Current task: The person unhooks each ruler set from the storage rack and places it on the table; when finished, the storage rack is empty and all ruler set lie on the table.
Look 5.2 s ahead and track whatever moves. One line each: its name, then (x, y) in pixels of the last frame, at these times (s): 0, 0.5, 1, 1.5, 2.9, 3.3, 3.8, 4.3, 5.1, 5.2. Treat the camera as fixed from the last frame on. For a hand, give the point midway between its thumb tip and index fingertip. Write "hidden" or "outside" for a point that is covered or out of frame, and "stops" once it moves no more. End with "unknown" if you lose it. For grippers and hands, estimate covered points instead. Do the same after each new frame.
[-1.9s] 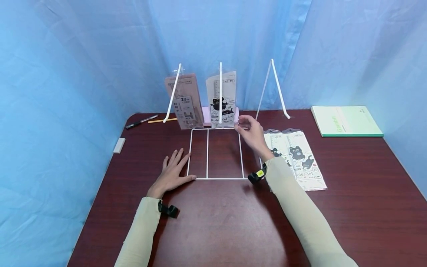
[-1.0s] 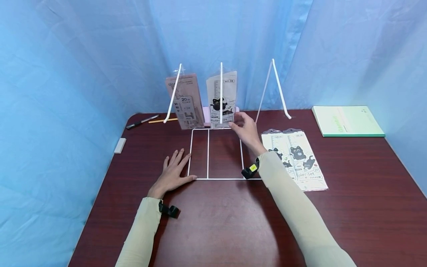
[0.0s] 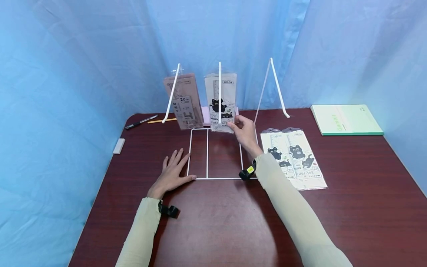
white ruler set with black cats: (222, 105) (221, 108) (221, 112) (221, 115) (221, 128) (222, 133) (222, 138) (221, 144) (223, 149) (223, 151)
right hand: (232, 123) (232, 126) (231, 129) (232, 132) (234, 145) (234, 149) (234, 153) (234, 160) (238, 165) (237, 166)

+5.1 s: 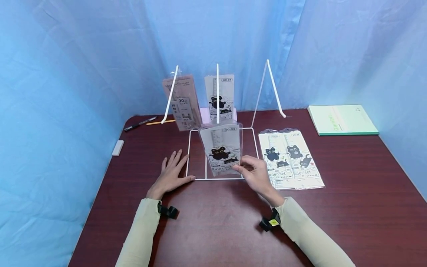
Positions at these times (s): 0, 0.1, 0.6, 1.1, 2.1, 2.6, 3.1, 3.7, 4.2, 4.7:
white ruler set with black cats: (222, 150) (222, 151) (231, 152) (250, 149) (284, 141) (309, 137) (329, 140) (340, 151) (337, 162) (332, 163)
right hand: (236, 165) (236, 166) (242, 167) (259, 168) (293, 160) (317, 154) (343, 153) (358, 162) (356, 168) (353, 169)

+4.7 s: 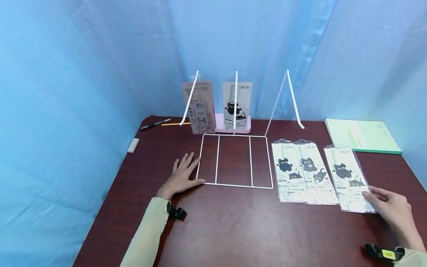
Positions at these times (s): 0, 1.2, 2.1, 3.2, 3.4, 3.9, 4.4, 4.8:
right hand: (370, 187) (354, 169) (287, 144) (249, 119) (247, 118) (245, 122) (245, 127) (245, 130)

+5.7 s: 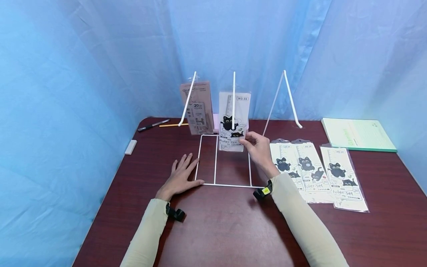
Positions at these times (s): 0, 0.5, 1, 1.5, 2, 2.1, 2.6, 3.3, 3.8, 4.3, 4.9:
white ruler set with black cats: (234, 122) (234, 127) (233, 131) (234, 136) (234, 142) (234, 143) (234, 150) (235, 157) (249, 158) (267, 155) (292, 155)
right hand: (243, 139) (243, 144) (244, 148) (245, 152) (245, 157) (245, 158) (246, 165) (247, 174) (258, 174) (277, 173) (305, 170)

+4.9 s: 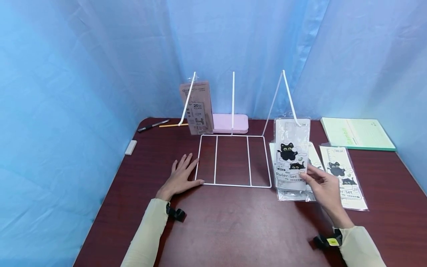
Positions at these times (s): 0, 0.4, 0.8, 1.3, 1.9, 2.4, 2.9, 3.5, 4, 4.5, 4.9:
white ruler set with black cats: (292, 154) (310, 153) (330, 151) (353, 156) (371, 172) (371, 175) stops
right hand: (304, 170) (323, 168) (346, 163) (372, 164) (392, 175) unknown

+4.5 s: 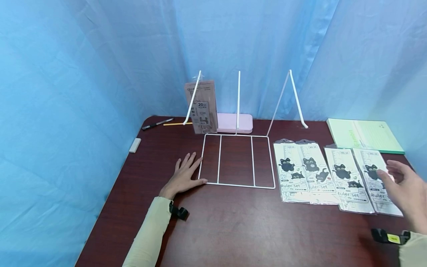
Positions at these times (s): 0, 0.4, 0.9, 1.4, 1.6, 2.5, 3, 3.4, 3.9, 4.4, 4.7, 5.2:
right hand: (387, 165) (356, 159) (324, 161) (299, 165) (290, 166) (275, 175) stops

